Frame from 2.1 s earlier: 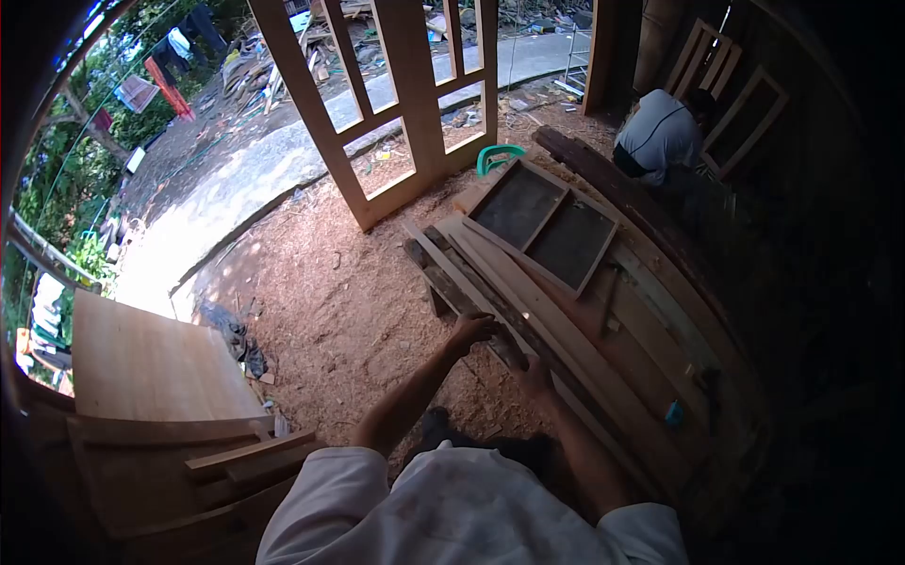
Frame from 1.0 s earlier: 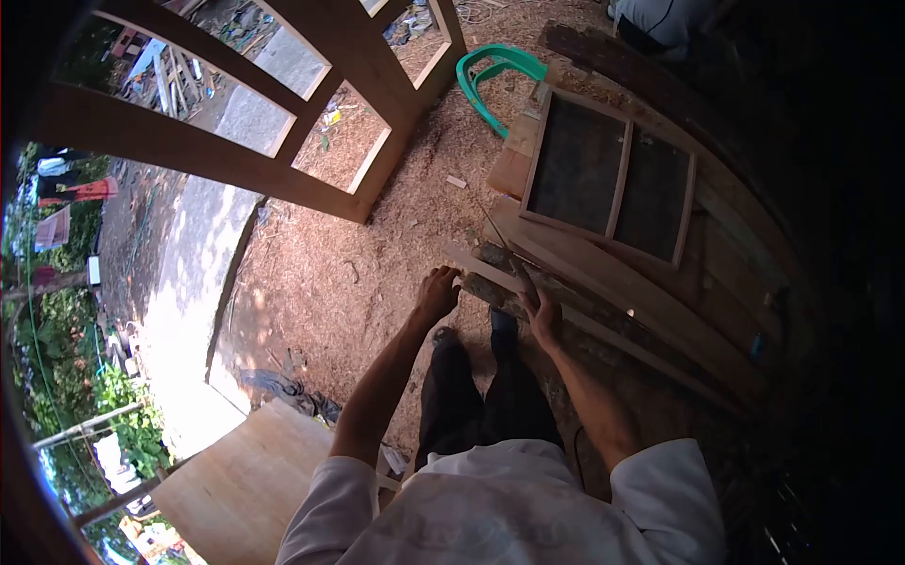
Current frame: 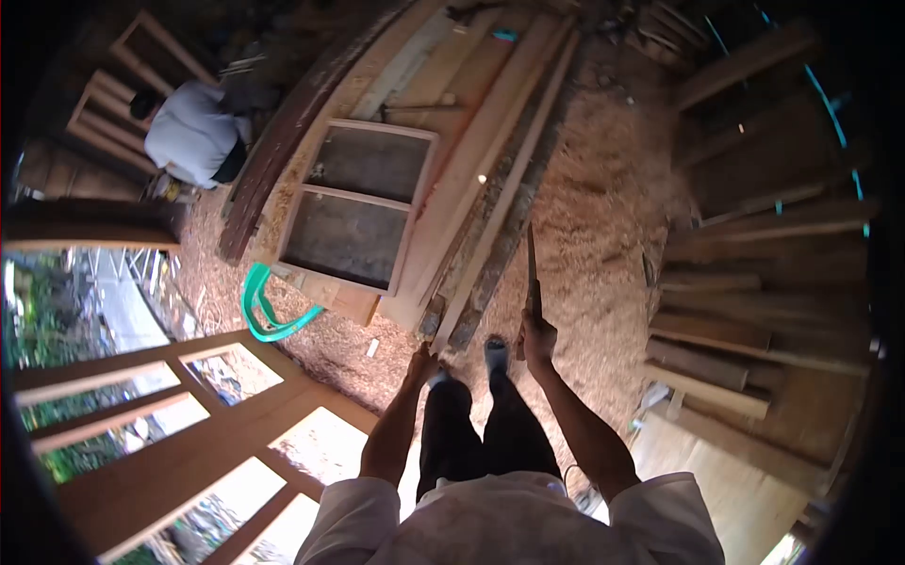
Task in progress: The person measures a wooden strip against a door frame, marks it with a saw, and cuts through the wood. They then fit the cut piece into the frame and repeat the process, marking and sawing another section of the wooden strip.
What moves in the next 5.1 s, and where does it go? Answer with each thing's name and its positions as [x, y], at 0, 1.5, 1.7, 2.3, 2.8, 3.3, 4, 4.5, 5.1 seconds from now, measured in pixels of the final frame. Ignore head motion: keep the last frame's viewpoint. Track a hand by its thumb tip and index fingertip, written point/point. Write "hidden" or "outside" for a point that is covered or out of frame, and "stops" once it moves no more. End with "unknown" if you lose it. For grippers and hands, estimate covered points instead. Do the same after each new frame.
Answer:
hand saw with wooden handle: [533, 280] [451, 379] [448, 361] [454, 379] [454, 370] [423, 463] [450, 429] [458, 386] [457, 386]
long pale wooden strip: [502, 209] [487, 245] [486, 244] [486, 246] [486, 246] [452, 330] stops
left hand: [438, 354]/[428, 340] [461, 292]/[474, 297] [464, 288]/[473, 295] [453, 310]/[465, 314] [432, 358]/[439, 360] [443, 325]/[461, 332] [449, 331]/[466, 334] [475, 348]/[477, 339] [473, 342]/[472, 334]
right hand: [525, 310]/[522, 328] [432, 366]/[424, 367] [432, 362]/[420, 358] [434, 365]/[428, 365] [439, 364]/[428, 364] [404, 458]/[396, 456] [415, 415]/[419, 421] [429, 379]/[426, 381] [431, 365]/[419, 369]

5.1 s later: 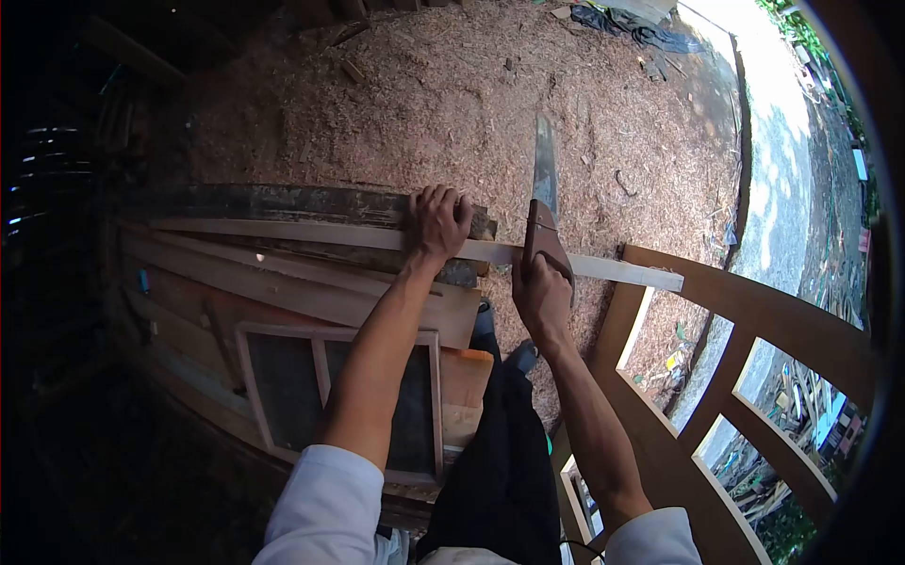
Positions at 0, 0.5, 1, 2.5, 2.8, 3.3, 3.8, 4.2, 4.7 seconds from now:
hand saw with wooden handle: [542, 209] [544, 266] [521, 262] [518, 298] [516, 293] [516, 308] [523, 285] [524, 279] [522, 261]
left hand: [464, 203]/[455, 206] [505, 237]/[491, 204] [512, 249]/[488, 204] stops
right hand: [518, 260]/[530, 276] [547, 315]/[524, 341] [519, 313]/[509, 335] [512, 345]/[506, 363] [508, 344]/[501, 363] [510, 358]/[502, 374] [516, 336]/[506, 359] [516, 330]/[506, 347] [517, 303]/[508, 332]

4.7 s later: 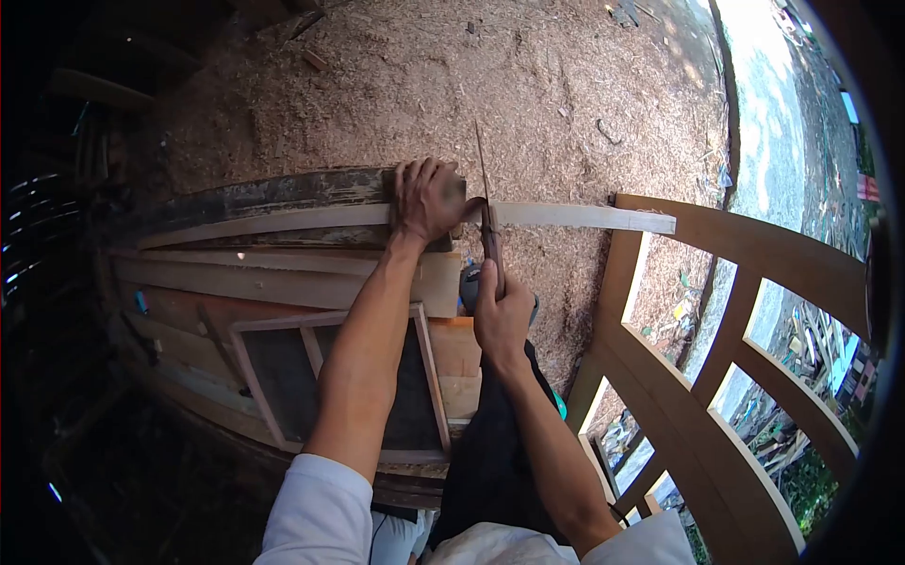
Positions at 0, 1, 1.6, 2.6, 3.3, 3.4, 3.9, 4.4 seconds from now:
hand saw with wooden handle: [488, 215] [501, 270] [486, 221] [495, 254] [491, 269] [486, 232] [490, 226] [497, 266]
left hand: [484, 203]/[452, 165] [466, 184]/[450, 162] [461, 183]/[448, 166] stops
right hand: [488, 260]/[484, 293] [503, 330]/[496, 356] [482, 276]/[480, 295] [499, 308]/[500, 344] [495, 324]/[484, 356] [487, 279]/[483, 312] [496, 268]/[491, 304] [499, 314]/[492, 349]

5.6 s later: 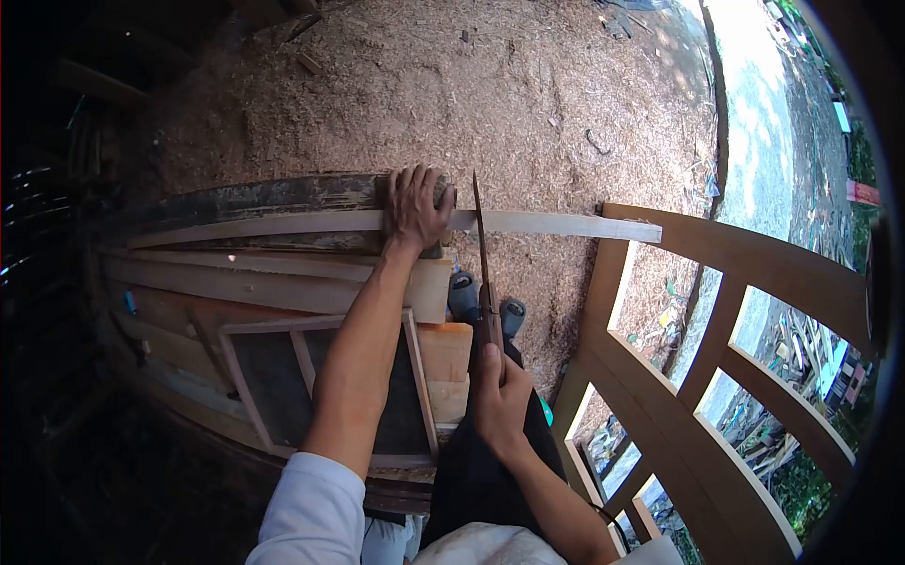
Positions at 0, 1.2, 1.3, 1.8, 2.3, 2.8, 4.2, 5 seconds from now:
hand saw with wooden handle: [486, 287] [482, 277] [483, 272] [482, 215] [483, 217] [485, 251] [476, 201] [477, 228]
right hand: [488, 334]/[479, 369] [483, 336]/[473, 368] [488, 329]/[477, 361] [482, 256]/[477, 286] [487, 261]/[484, 296] [494, 295]/[488, 330] [478, 249]/[474, 278] [481, 277]/[476, 311]

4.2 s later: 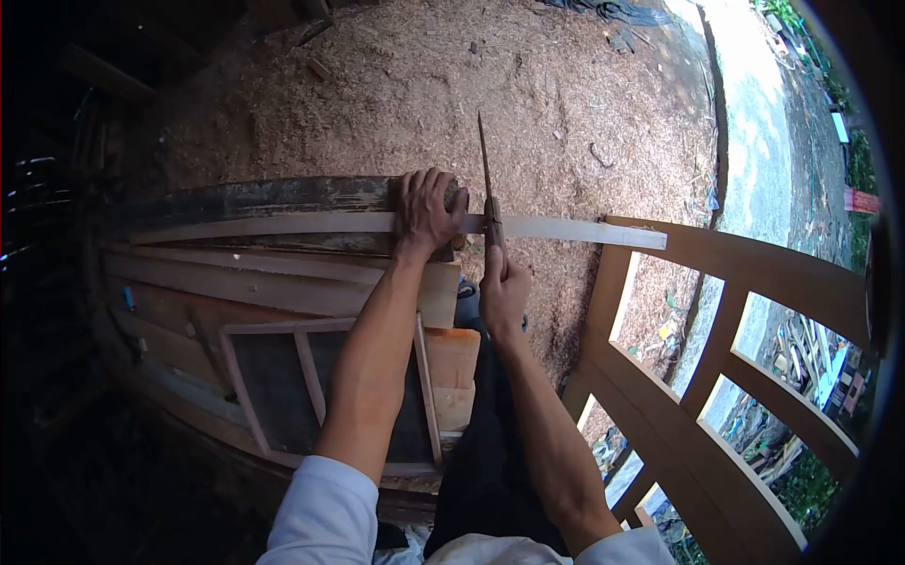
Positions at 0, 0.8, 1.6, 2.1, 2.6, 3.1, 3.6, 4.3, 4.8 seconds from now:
hand saw with wooden handle: [491, 203] [492, 231] [494, 264] [489, 249] [593, 260] [673, 200] [592, 193] [526, 175] [485, 158]
long pale wooden strip: [427, 222] [422, 222] [424, 221] [424, 223] [431, 222] [404, 224] [379, 222] [337, 218] [328, 234]
left hand: [464, 189]/[454, 175] [462, 190]/[452, 179] [463, 187]/[452, 176] [463, 188]/[452, 177] [466, 197]/[455, 173] [526, 244]/[515, 252] [525, 215]/[525, 219] [479, 218]/[484, 217] [472, 229]/[466, 238]
right hand: [493, 251]/[487, 280] [495, 278]/[489, 313] [503, 303]/[494, 330] [485, 301]/[485, 322] [588, 316]/[594, 327] [670, 247]/[682, 252] [619, 235]/[616, 217] [557, 226]/[531, 176] [526, 203]/[534, 191]

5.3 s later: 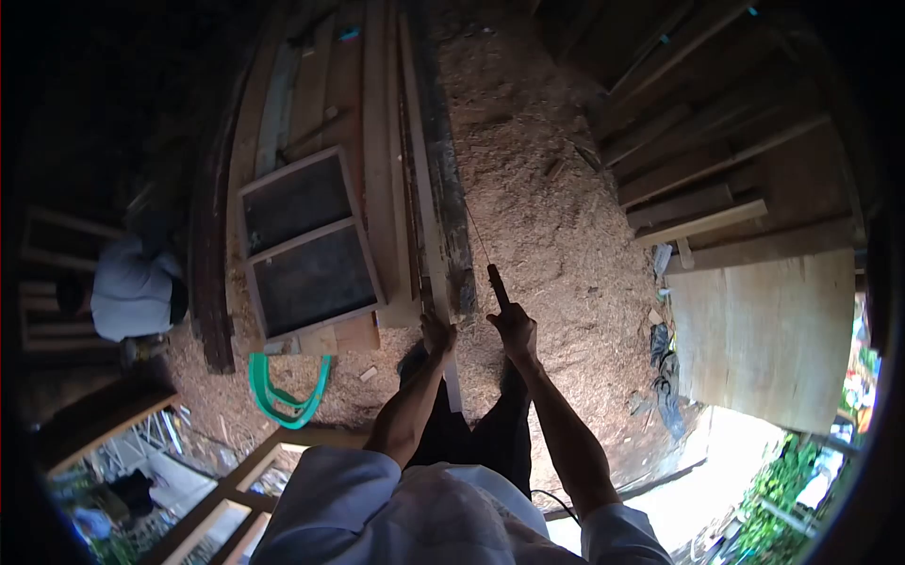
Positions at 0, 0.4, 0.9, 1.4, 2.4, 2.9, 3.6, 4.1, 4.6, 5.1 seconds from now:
hand saw with wooden handle: [492, 268] [443, 270] [416, 283] [423, 290] [378, 311] [379, 310] [389, 311] [475, 311] [493, 317] [484, 312]
long pale wooden strip: [433, 247] [433, 246] [434, 274] [442, 287] [444, 300] [444, 303] [446, 297] [445, 301] stops
left hand: [454, 324]/[431, 311] [450, 354]/[432, 341] [452, 373]/[432, 367] [461, 344]/[443, 346] [419, 343]/[438, 344] [421, 343]/[437, 344] [446, 332]/[452, 339] [445, 327]/[453, 337] stops
right hand: [487, 315]/[500, 313] [477, 299]/[484, 291] [457, 292]/[461, 280] [470, 289]/[467, 278] [419, 302]/[413, 297] [422, 301]/[415, 298] [431, 306]/[424, 296] [516, 313]/[521, 314] [527, 317]/[541, 314] [519, 314]/[534, 314]

